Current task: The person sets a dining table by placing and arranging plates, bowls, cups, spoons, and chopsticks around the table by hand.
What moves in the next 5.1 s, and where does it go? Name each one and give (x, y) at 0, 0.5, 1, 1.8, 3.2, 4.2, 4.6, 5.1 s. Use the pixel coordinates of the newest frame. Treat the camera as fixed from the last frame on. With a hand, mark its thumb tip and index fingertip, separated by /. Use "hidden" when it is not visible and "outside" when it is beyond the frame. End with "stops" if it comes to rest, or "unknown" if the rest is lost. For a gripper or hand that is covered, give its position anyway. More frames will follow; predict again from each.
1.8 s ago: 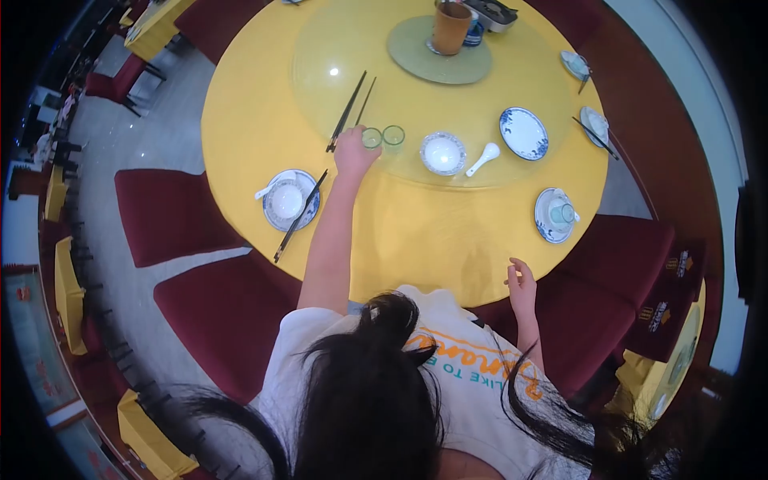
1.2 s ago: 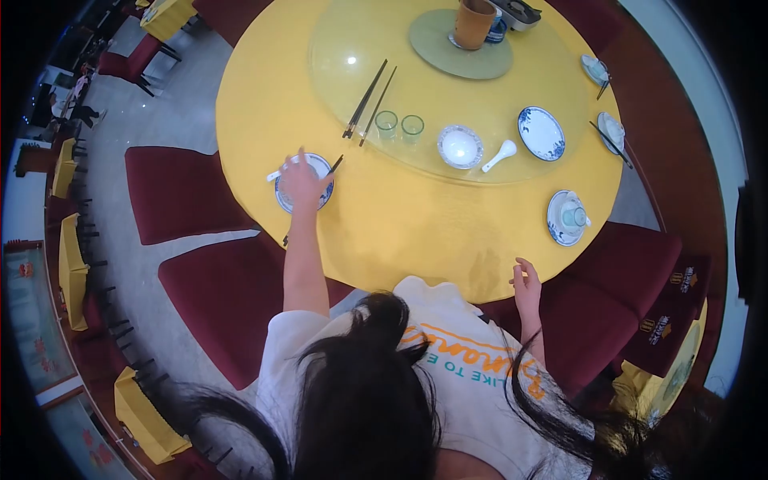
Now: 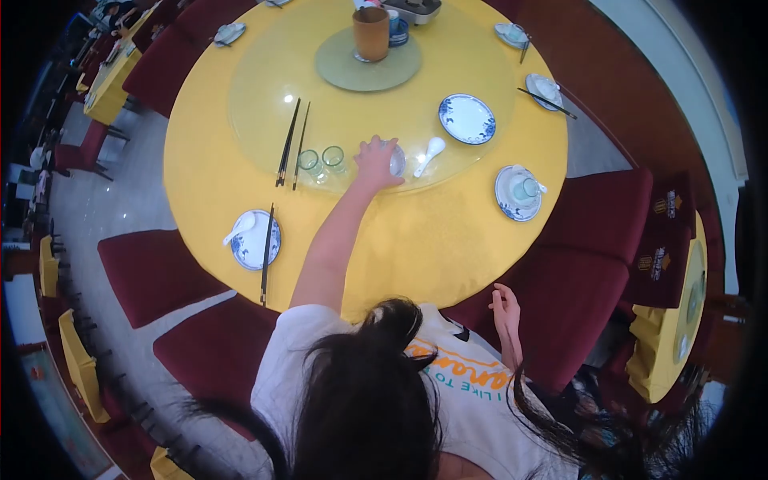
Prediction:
pair of dark chopsticks: (266, 252) (266, 252) (259, 251) (289, 140) stops
white ceramic spoon: (240, 227) (240, 227) (240, 227) (240, 227) (353, 238) (408, 266) (430, 175) (426, 158)
left hand: (401, 181)/(397, 141) (283, 244)/(266, 236) (265, 281)/(262, 283) (287, 172)/(283, 169) (352, 250)/(347, 243) (397, 269)/(409, 279) (353, 265)/(357, 259) (314, 318)/(319, 313)
right hand: (496, 293)/(496, 286) (475, 260)/(473, 253) (457, 252)/(455, 244) (486, 283)/(484, 278) (412, 262)/(411, 253) (425, 267)/(408, 250) (453, 175)/(439, 158) (443, 145)/(436, 142)

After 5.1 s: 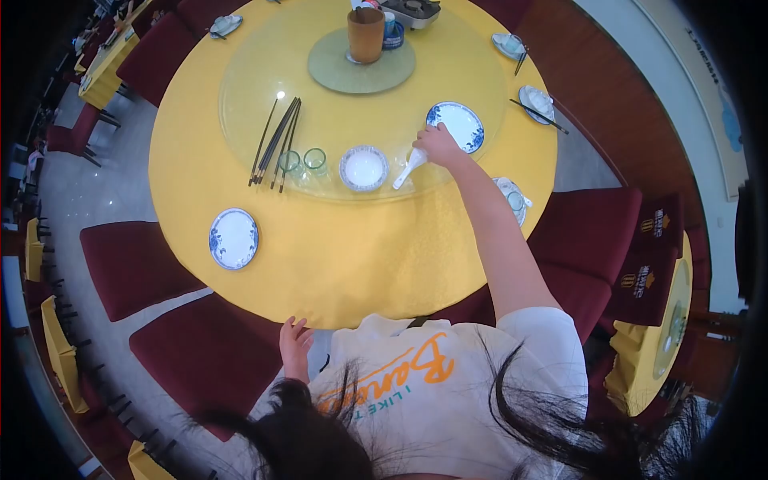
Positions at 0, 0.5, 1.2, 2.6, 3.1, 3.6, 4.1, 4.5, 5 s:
blue and white floral plate: (234, 239) (234, 239) (234, 238) (460, 163) (467, 127) (459, 125) (458, 125) (459, 131) (458, 132)
left hand: (288, 322)/(293, 318) (285, 319)/(289, 313) (241, 256)/(244, 257) (377, 258)/(384, 254) (352, 278)/(357, 274) (326, 280)/(333, 277) (327, 283)/(336, 282) (316, 297)/(324, 294) (329, 294)/(339, 292)
right hand: (428, 154)/(422, 150) (422, 157)/(408, 136) (455, 269)/(464, 245) (478, 188)/(474, 190) (476, 147)/(474, 147) (471, 150)/(467, 158) (472, 149)/(472, 158) (472, 150)/(469, 160) (510, 208)/(524, 192)

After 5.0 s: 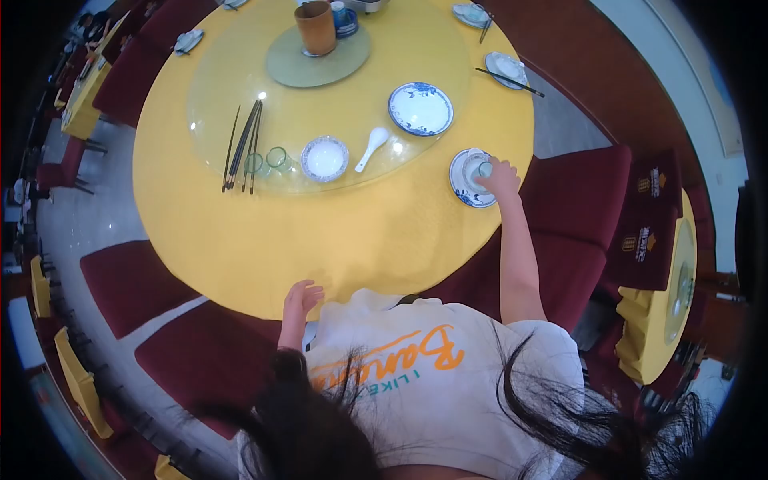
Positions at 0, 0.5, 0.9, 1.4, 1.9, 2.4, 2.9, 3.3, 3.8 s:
small green-tinted glass: (484, 172) (464, 169) (272, 138) (261, 140) stops
white bowl with patterned rim: (478, 174) (478, 174) (478, 174) (478, 174) (478, 174) (478, 174) (459, 156) (340, 149) (330, 154)
left hand: (302, 285)/(313, 283) (308, 293)/(319, 291) (256, 301)/(267, 297) (223, 333)/(233, 329) (235, 322)/(244, 318) (269, 344)/(273, 344) (272, 357)/(278, 356) (268, 354)/(274, 352) (268, 348)/(273, 346)
right hand: (481, 179)/(495, 161) (453, 182)/(468, 160) (264, 157)/(266, 125) (246, 151)/(259, 129) (277, 126)/(293, 109) (484, 186)/(496, 189) (461, 175)/(474, 163) (349, 157)/(360, 139) (343, 160)/(352, 146)

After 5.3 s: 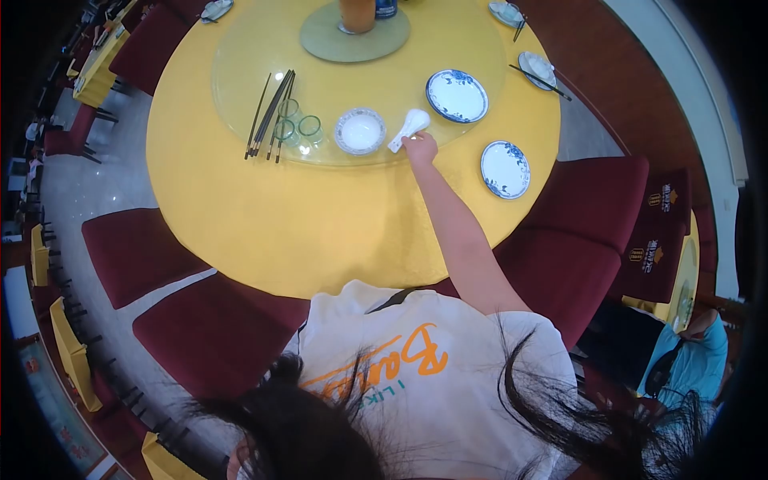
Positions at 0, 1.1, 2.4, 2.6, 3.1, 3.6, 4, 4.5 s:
white ceramic spoon: (412, 126) (428, 151) (428, 151) (428, 151) (420, 147) (407, 137) (407, 126) (407, 126)
blue and white floral plate: (505, 169) (505, 169) (458, 96) stops
left hand: (287, 358)/(289, 356) (253, 283)/(260, 270) (281, 305)/(291, 294) (282, 303)/(293, 294) (279, 312)/(293, 301) (285, 334)/(297, 323) (263, 323)/(277, 311) (325, 361)/(338, 349)
right hand: (403, 136)/(415, 133) (506, 184)/(516, 200) (458, 118)/(465, 132) (438, 145)/(448, 144) (432, 153)/(430, 148) (422, 137)/(416, 127) (523, 262)/(528, 255) (495, 403)/(500, 400)

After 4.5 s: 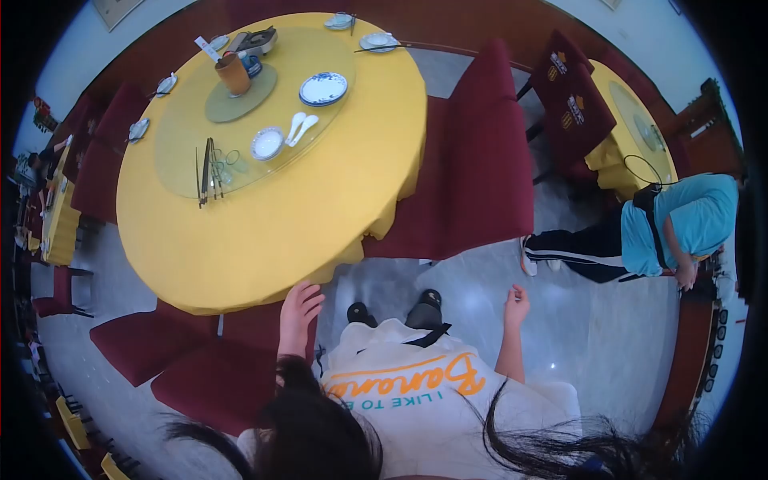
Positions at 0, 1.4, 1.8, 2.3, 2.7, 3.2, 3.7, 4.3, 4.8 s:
round glass turntable: (246, 102) (246, 102) (246, 102) (246, 102) (246, 102) (246, 102) (246, 102) (262, 79) (264, 74)
left hand: (295, 289)/(308, 283) (508, 63)/(503, 63) (493, 56)/(486, 57) (488, 59)/(484, 63) (491, 62)/(488, 67) (451, 16)/(448, 20) (435, 8)/(432, 12) (431, 11)/(427, 15) (428, 15)/(424, 18)
right hand: (511, 292)/(513, 287) (593, 119)/(591, 119) (541, 45)/(538, 45) (475, 13)/(472, 15) (409, 5)/(406, 6) (347, 29)/(341, 32) (347, 29)/(340, 32) (342, 23)/(334, 26) (332, 18)/(323, 21)

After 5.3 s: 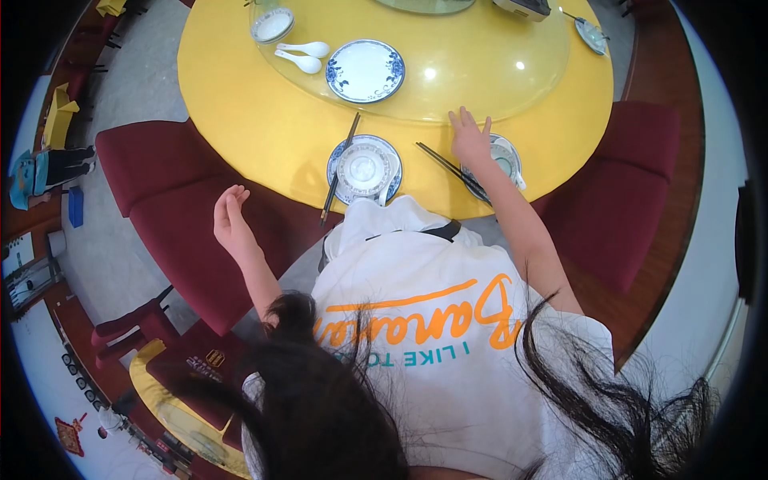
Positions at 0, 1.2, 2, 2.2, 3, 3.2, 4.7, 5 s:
round glass turntable: (415, 23) (418, 23) (418, 23) (418, 25) (409, 19) (409, 19) outside outside
small clear glass: (362, 169) (362, 169) (362, 169) (362, 169) (340, 123) (303, 96) (305, 53) (310, 56)
left hand: (229, 197)/(236, 187) (235, 199)/(244, 190) (267, 178)/(274, 173) (324, 156)/(321, 148) (348, 128)/(340, 99) (315, 98)/(302, 79) (311, 47)/(300, 34) (314, 51)/(304, 36)
right hand: (462, 136)/(455, 112) (480, 128)/(475, 104) (491, 121)/(493, 101) (487, 131)/(496, 113) (497, 167)/(510, 147) (501, 168)/(514, 149) (425, 130)/(428, 105) (425, 124)/(435, 105)

